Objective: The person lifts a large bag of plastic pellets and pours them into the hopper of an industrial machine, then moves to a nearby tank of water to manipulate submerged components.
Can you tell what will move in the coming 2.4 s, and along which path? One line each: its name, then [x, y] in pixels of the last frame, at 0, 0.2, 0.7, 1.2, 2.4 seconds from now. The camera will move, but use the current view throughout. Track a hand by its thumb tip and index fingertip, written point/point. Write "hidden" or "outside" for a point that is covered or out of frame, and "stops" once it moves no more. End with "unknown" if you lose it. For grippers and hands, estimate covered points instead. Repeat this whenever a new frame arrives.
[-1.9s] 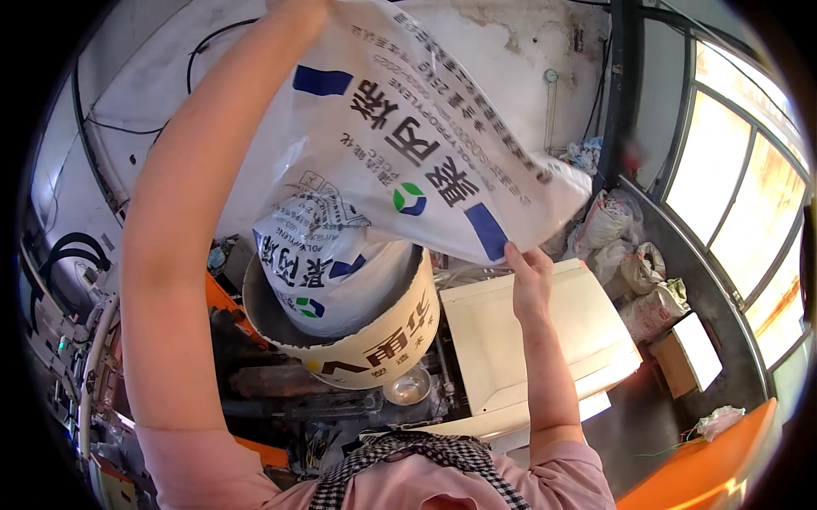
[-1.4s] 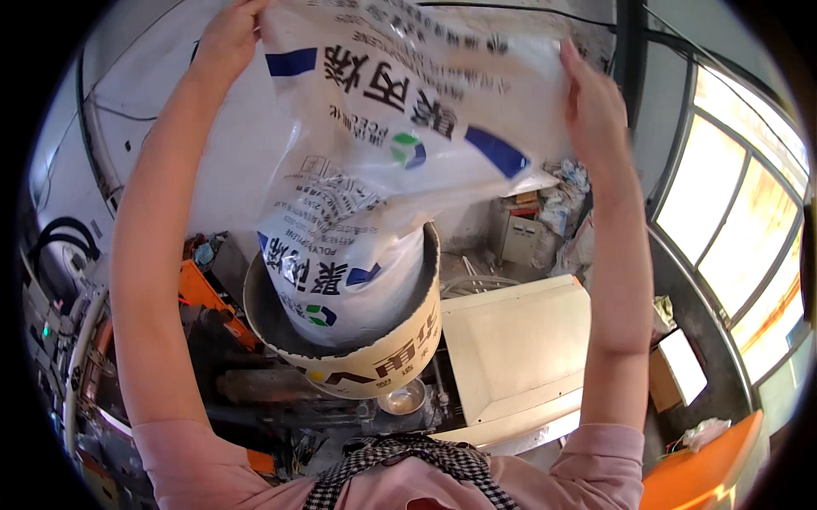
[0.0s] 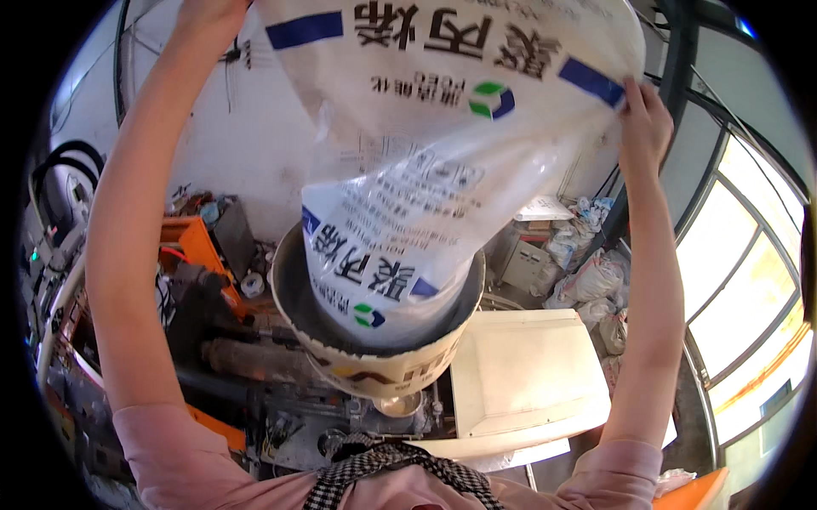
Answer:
white polypropylene pellet bag: [415, 153] [428, 143] [411, 142] [400, 161] [386, 154]
left hand: outside outside outside [279, 94]/[280, 99] outside
right hand: [629, 79]/[617, 84] [643, 90]/[625, 80] [634, 5]/[631, 3] [538, 64]/[536, 69] outside

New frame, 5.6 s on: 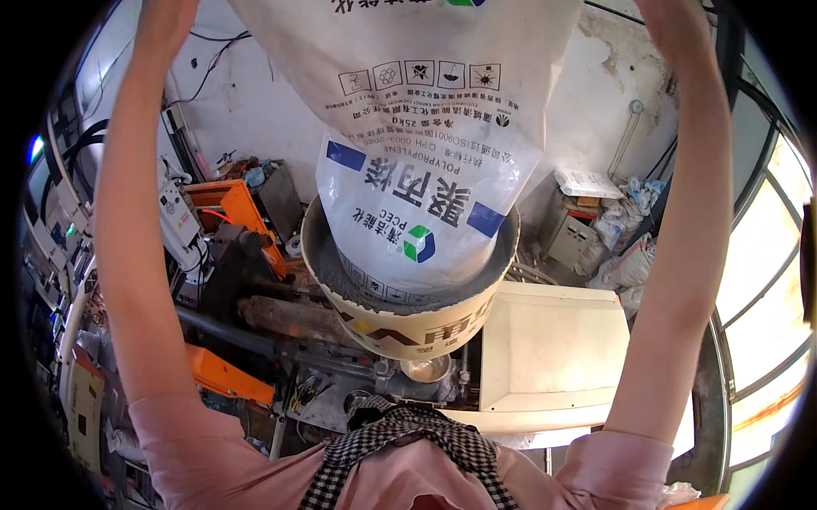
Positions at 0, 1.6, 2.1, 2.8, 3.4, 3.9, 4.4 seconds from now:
white polypropylene pellet bag: [415, 108] [401, 168] [403, 171] [403, 176] [419, 77] [434, 125] [641, 294]

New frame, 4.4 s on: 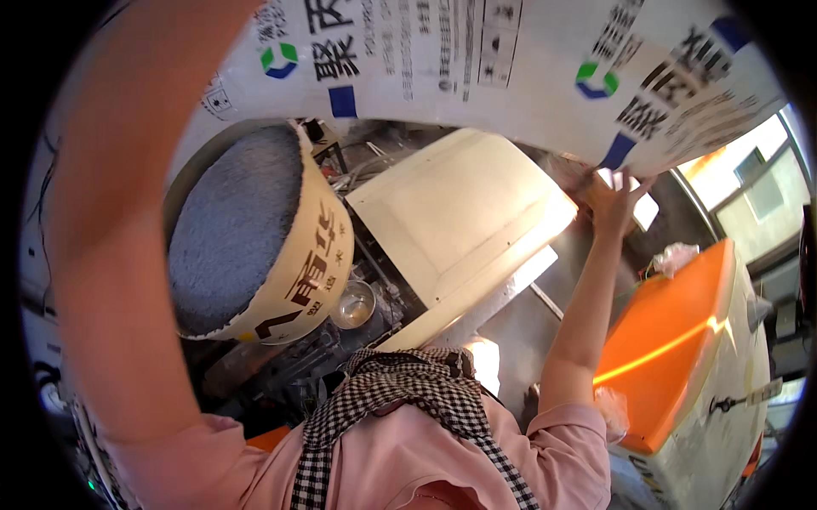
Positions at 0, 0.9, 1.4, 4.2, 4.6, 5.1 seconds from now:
white polypropylene pellet bag: [485, 64] [487, 230] [474, 249] outside outside outside
left hand: outside [437, 283]/[413, 273] [437, 214]/[414, 225] outside outside outside
right hand: [625, 170]/[647, 173] [501, 331]/[490, 339] [493, 364]/[487, 367] [196, 265]/[185, 264] [195, 237]/[192, 234] [195, 229]/[194, 228]

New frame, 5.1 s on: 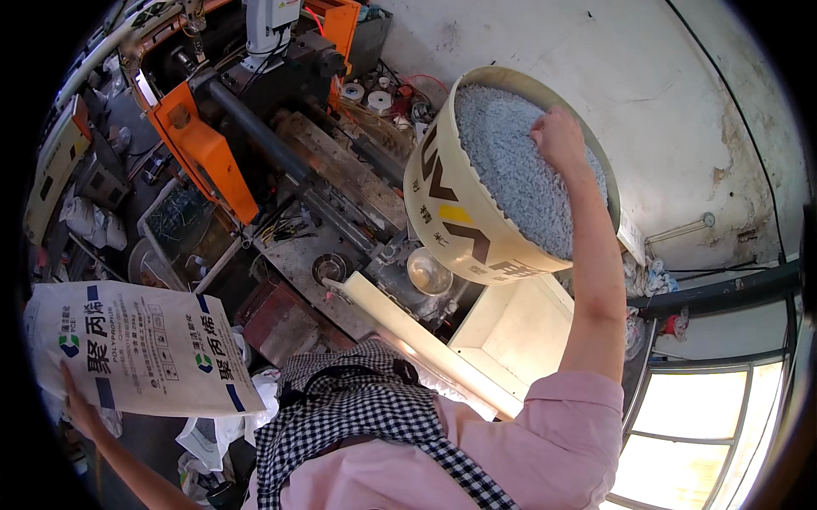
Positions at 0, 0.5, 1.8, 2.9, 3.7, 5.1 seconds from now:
white polypropylene pellet bag: [143, 351] [140, 345] [111, 348] [108, 364] [110, 371] [114, 378]
left hand: [64, 367]/[73, 378] [64, 363]/[71, 371] [67, 382]/[63, 384] [74, 402]/[69, 409] [79, 426]/[79, 439] [91, 440]/[90, 451]
right hand: [537, 135]/[536, 132] [529, 137]/[531, 133] [408, 141]/[406, 134] [336, 254]/[333, 241] [326, 189]/[324, 162] [433, 160]/[456, 158]

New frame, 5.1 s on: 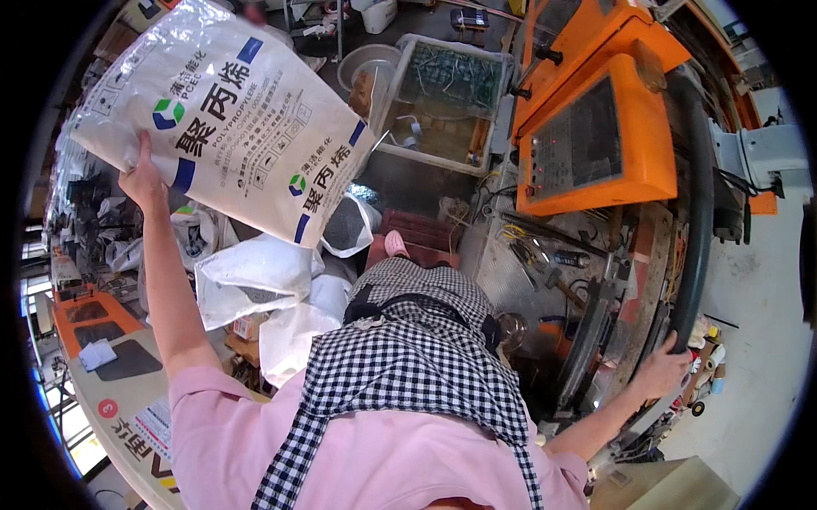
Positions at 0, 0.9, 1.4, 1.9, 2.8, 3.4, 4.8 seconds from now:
white polypropylene pellet bag: [230, 125] [236, 152] [242, 150] [242, 134] [226, 123] [168, 207] [339, 129]
left hand: [146, 130]/[138, 134] [158, 146]/[147, 151] [173, 145]/[168, 156] [202, 140]/[198, 143] [191, 139]/[192, 145] [144, 241]/[134, 250] [443, 162]/[446, 158]
right hand: [677, 335]/[688, 355] [520, 258]/[528, 243] [522, 258]/[535, 239] [505, 204]/[513, 187] [427, 122]/[427, 106] [396, 148]/[399, 128] [497, 180]/[507, 176]

